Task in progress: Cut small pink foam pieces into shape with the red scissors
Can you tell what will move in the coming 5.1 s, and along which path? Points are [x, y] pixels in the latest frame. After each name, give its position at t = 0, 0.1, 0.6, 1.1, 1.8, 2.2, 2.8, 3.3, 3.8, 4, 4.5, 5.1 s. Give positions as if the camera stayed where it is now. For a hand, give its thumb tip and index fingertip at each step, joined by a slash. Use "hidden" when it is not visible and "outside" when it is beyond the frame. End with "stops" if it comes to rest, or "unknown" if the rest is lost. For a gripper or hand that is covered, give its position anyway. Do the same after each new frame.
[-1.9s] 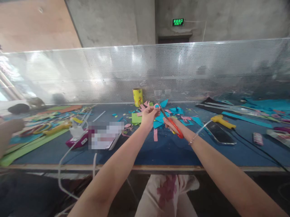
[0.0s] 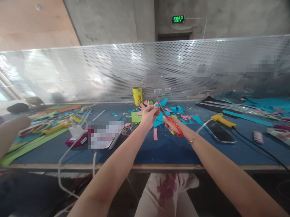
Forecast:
red-handled scissors: [169, 120] [169, 120] [170, 119] [171, 119] [171, 119] [171, 119] [170, 119] [170, 119] [171, 120] [172, 117] [175, 114] [171, 118]
pink foam piece with blue center: [156, 105] [156, 105] [156, 105] [157, 105] [157, 105] [157, 105] [156, 105] [157, 104] [157, 104] [156, 104] [164, 114] [156, 105]
left hand: [160, 107]/[157, 109] [159, 107]/[156, 108] [159, 107]/[157, 108] [158, 108]/[154, 105] [158, 107]/[157, 103] [158, 107]/[157, 103] [158, 107]/[158, 103] [157, 107]/[159, 102] [157, 106]/[156, 103] [156, 106]/[156, 102] [166, 117]/[166, 112] [158, 107]/[155, 108]
right hand: [161, 118]/[165, 126] [161, 118]/[165, 126] [162, 116]/[166, 125] [162, 116]/[166, 125] [162, 117]/[167, 127] [162, 117]/[167, 126] [161, 119]/[167, 126] [160, 119]/[167, 126] [162, 118]/[166, 126] [163, 115]/[167, 124] [165, 114]/[168, 116] [163, 115]/[167, 122]

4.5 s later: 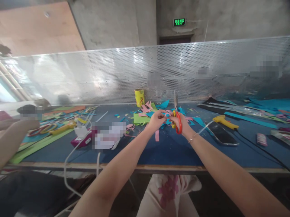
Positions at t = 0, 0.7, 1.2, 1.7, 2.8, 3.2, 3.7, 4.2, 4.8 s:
red-handled scissors: [177, 116] [173, 119] [172, 122] stops
pink foam piece with blue center: [165, 115] [158, 107] stops
left hand: [168, 118]/[167, 114] [160, 108]/[157, 109] [160, 108]/[157, 110] [160, 108]/[157, 111] [160, 108]/[157, 110] [160, 108]/[158, 109] [160, 108]/[158, 110] [159, 108]/[155, 105] [159, 107]/[158, 105]
right hand: [167, 115]/[170, 117] [165, 116]/[169, 124] [162, 120]/[168, 126] stops

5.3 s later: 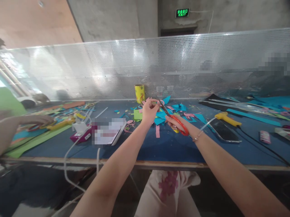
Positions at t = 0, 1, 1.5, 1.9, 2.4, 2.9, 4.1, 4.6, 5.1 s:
red-handled scissors: [173, 118] [173, 118] [173, 118] [173, 118] [173, 118] [173, 118] [179, 111] stops
pink foam piece with blue center: [160, 102] [160, 103] [161, 103] [161, 102] [161, 102] [161, 102] [168, 109] stops
left hand: [160, 103]/[158, 103] [159, 103]/[158, 104] [159, 103]/[159, 103] [159, 105]/[159, 103] [159, 105]/[159, 102] [158, 105]/[158, 101] [168, 111]/[165, 112] stops

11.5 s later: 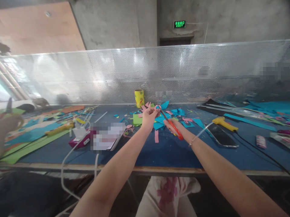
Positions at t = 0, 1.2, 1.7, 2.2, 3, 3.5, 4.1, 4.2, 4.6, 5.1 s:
red-handled scissors: [170, 123] [170, 123] [170, 123] [171, 123] [171, 123] [171, 123] [171, 122] [172, 122] [178, 115] [178, 115]
pink foam piece with blue center: [158, 108] [157, 108] [158, 108] [158, 107] [159, 108] [159, 107] [158, 107] [158, 107] [167, 114] [167, 114]
left hand: [160, 109]/[156, 111] [160, 109]/[156, 112] [159, 108]/[156, 110] [158, 108]/[156, 110] [159, 108]/[156, 109] [158, 109]/[157, 108] [157, 108]/[156, 106] [158, 108]/[157, 107] [169, 115]/[165, 116] [168, 115]/[164, 116]
right hand: [162, 121]/[169, 126] [163, 122]/[168, 126] [162, 122]/[167, 127] [163, 120]/[165, 127] [162, 121]/[166, 127] [163, 122]/[166, 127] [163, 120]/[167, 126] [163, 120]/[168, 125] [167, 117]/[170, 116] [168, 117]/[172, 115]

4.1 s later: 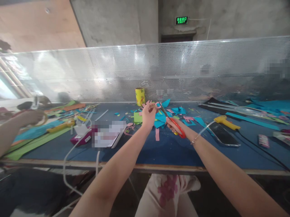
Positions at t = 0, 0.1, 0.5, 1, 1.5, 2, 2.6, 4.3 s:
red-handled scissors: [172, 121] [173, 120] [180, 114] [179, 113] [179, 113] [178, 112] [178, 112] [178, 115]
pink foam piece with blue center: [159, 105] [159, 105] [168, 112] [168, 112] [168, 112] stops
left hand: [158, 106]/[157, 105] [159, 106]/[157, 105] [169, 113]/[165, 114] [169, 113]/[165, 114] [169, 114]/[165, 115] [169, 114]/[166, 115] [169, 114]/[165, 115] [167, 116]/[167, 115]
right hand: [163, 118]/[167, 124] [164, 118]/[169, 124] [168, 115]/[171, 115] stops

